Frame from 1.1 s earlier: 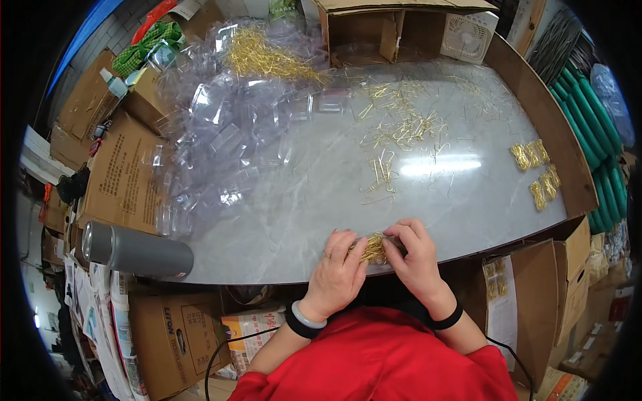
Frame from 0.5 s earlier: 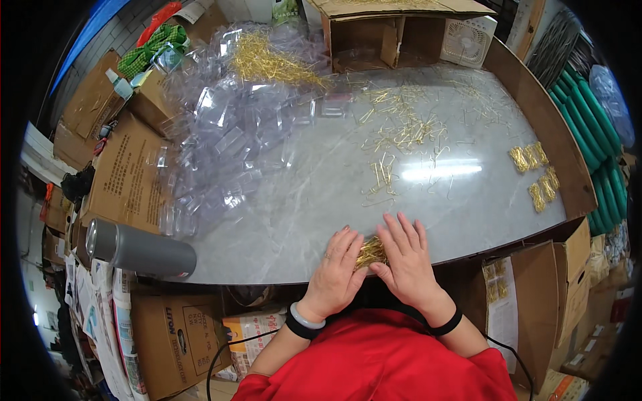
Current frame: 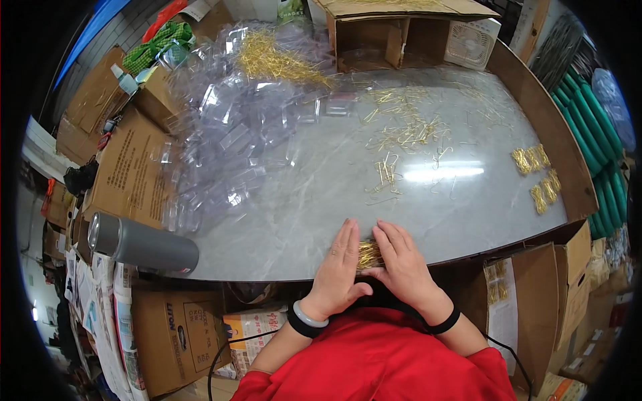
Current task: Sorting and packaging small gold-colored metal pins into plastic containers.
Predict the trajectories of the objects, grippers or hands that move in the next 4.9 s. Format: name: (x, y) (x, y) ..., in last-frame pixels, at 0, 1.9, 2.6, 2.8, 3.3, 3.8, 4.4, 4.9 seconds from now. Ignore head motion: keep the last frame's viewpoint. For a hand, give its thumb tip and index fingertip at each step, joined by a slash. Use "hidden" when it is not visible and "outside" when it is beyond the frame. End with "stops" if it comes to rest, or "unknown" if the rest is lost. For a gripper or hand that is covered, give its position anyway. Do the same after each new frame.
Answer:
clear plastic container of gold pins: (369, 254) (376, 246) (368, 250) (417, 231) (520, 201) (525, 205) stops
bunch of gold pins: hidden hidden hidden hidden hidden hidden (387, 182) (386, 205)
left hand: (375, 285)/(356, 226) (373, 260)/(369, 236) (342, 254)/(341, 223) (339, 253)/(333, 225) (348, 255)/(341, 227) (355, 258)/(347, 231) (367, 260)/(359, 231) (356, 253)/(352, 228)
right hand: (367, 271)/(376, 229) (378, 261)/(376, 232) (373, 266)/(377, 228) (414, 248)/(433, 218) (513, 211)/(530, 203) (470, 180)/(486, 155) (375, 184)/(386, 153) (367, 245)/(368, 208)

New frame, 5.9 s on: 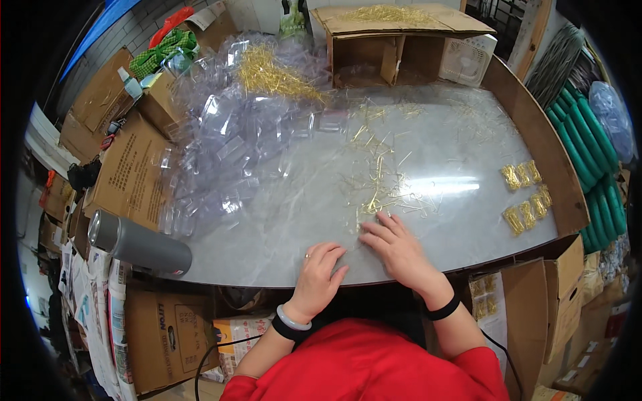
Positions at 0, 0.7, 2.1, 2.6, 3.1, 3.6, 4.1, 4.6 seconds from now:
bunch of gold pins: (376, 223) (358, 229) (370, 253) (371, 256) stops
left hand: (344, 267)/(344, 251) (341, 267)/(328, 241) (367, 272)/(362, 235) stops
right hand: (381, 246)/(369, 232) (367, 259)/(357, 234) (385, 239)/(373, 221) (381, 233)/(379, 224) (381, 234)/(377, 228) (395, 240)/(388, 226) (394, 255)/(391, 240) (383, 254)/(378, 238)

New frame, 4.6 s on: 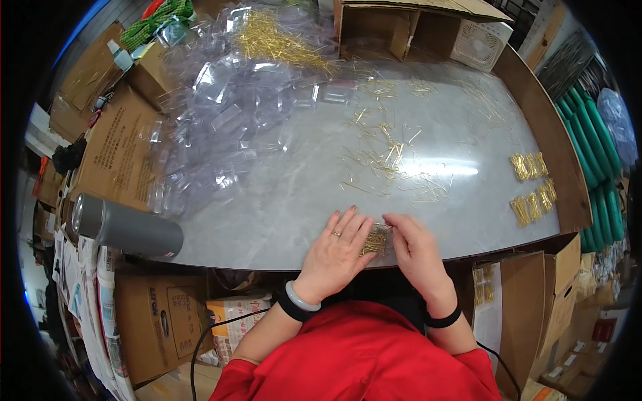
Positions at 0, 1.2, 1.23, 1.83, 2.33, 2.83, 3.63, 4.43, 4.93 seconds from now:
bunch of gold pins: (374, 241) (359, 238) (360, 238) (362, 235) (361, 234) (369, 234) (382, 238) stops
left hand: (370, 256)/(370, 218) (337, 235)/(340, 225) (338, 234)/(341, 225) (344, 238)/(346, 219) (352, 246)/(354, 217) (363, 251)/(365, 213) (374, 250)/(378, 220) (367, 250)/(373, 215) (363, 248)/(376, 219)
right hand: (390, 237)/(385, 219) (379, 249)/(369, 225) (378, 249)/(369, 223) (381, 244)/(374, 227) (374, 249)/(369, 224) (378, 245)/(371, 219) (387, 260)/(398, 205) (375, 249)/(384, 220) (379, 244)/(389, 214)

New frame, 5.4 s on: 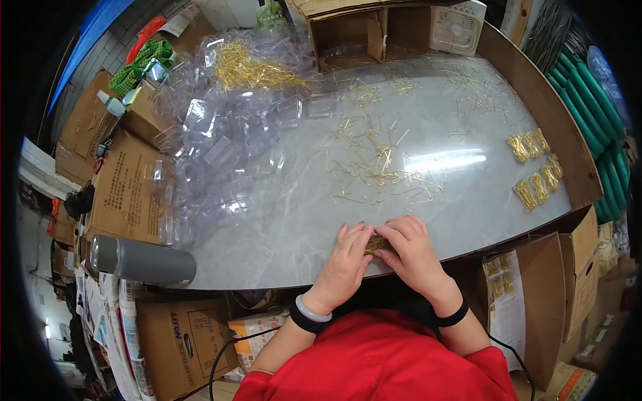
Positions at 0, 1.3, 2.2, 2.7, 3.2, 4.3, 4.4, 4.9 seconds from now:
bunch of gold pins: (376, 244) (356, 246) (362, 241) (374, 225) (372, 227) (368, 239) (367, 241) (354, 284)
clear plastic container: hidden hidden (266, 199) (319, 232) (316, 234) (357, 305) (359, 302) (356, 294)
empty clear plastic container: hidden hidden hidden (265, 242) (277, 235) (289, 242) stops
empty clear plastic container: hidden hidden (243, 215) (251, 228) (254, 233) stops
left hand: (368, 257)/(371, 226) (351, 262)/(340, 233) (266, 223)/(260, 196) (284, 249)/(287, 223) (289, 223)/(284, 215) (341, 306)/(340, 297) (344, 308)/(345, 290) (351, 298)/(354, 277)
right hand: (381, 255)/(379, 222) (378, 251)/(367, 231) (378, 243)/(370, 231) (388, 233)/(386, 220) (387, 234)/(384, 222) (384, 243)/(379, 232) (384, 245)/(378, 235) (374, 285)/(365, 275)

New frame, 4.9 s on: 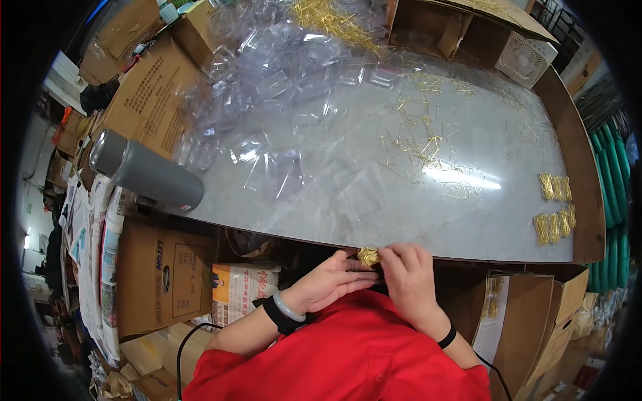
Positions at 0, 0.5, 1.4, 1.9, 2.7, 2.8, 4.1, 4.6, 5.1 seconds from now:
bunch of gold pins: (369, 257) (363, 257) (378, 209) (387, 223) (352, 199) (351, 200) (329, 186) stops
clear plastic container: (365, 269) (363, 260) (378, 214) (387, 224) (351, 200) (350, 201) (329, 187) stops
bunch of gold pins: hidden hidden hidden (429, 156) (434, 153) (431, 154) (427, 190) (410, 193) (405, 192)
left hand: (359, 271)/(367, 251) (351, 271)/(356, 236) (368, 233)/(363, 200) (379, 240)/(381, 213) (341, 227)/(340, 197) (342, 228)/(342, 199) (400, 238)/(387, 188) (414, 236)/(388, 180) (395, 225)/(394, 189)
right hand: (388, 264)/(384, 251) (378, 264)/(377, 252) (395, 215)/(390, 206) (395, 230)/(400, 214) (435, 208)/(457, 162) (429, 206)/(449, 159) (422, 229)/(431, 196) (434, 210)/(438, 202) (410, 187)/(413, 177)

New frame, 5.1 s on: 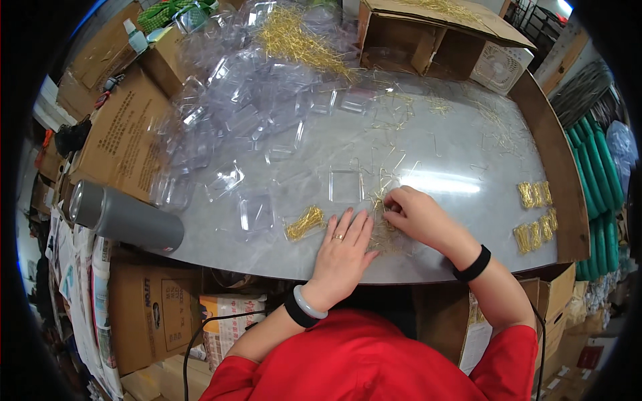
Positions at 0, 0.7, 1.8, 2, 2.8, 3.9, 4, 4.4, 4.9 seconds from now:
bunch of gold pins: (382, 221) (386, 223) (385, 250) (384, 249) (388, 249) (381, 248) stops
left hand: (374, 253)/(371, 219) (385, 262)/(382, 226) (375, 262)/(381, 230) (376, 263)/(375, 224) (383, 262)/(383, 231) (377, 261)/(378, 230) (377, 264)/(379, 230) (378, 269)/(380, 231) (374, 263)/(377, 231)
right hand: (387, 215)/(389, 204) (394, 197)/(396, 177) (392, 234)/(388, 223) (403, 236)/(399, 214) (405, 252)/(410, 231) (405, 250)/(401, 229) (401, 254)/(400, 234) (400, 251)/(395, 232) (391, 271)/(399, 241)

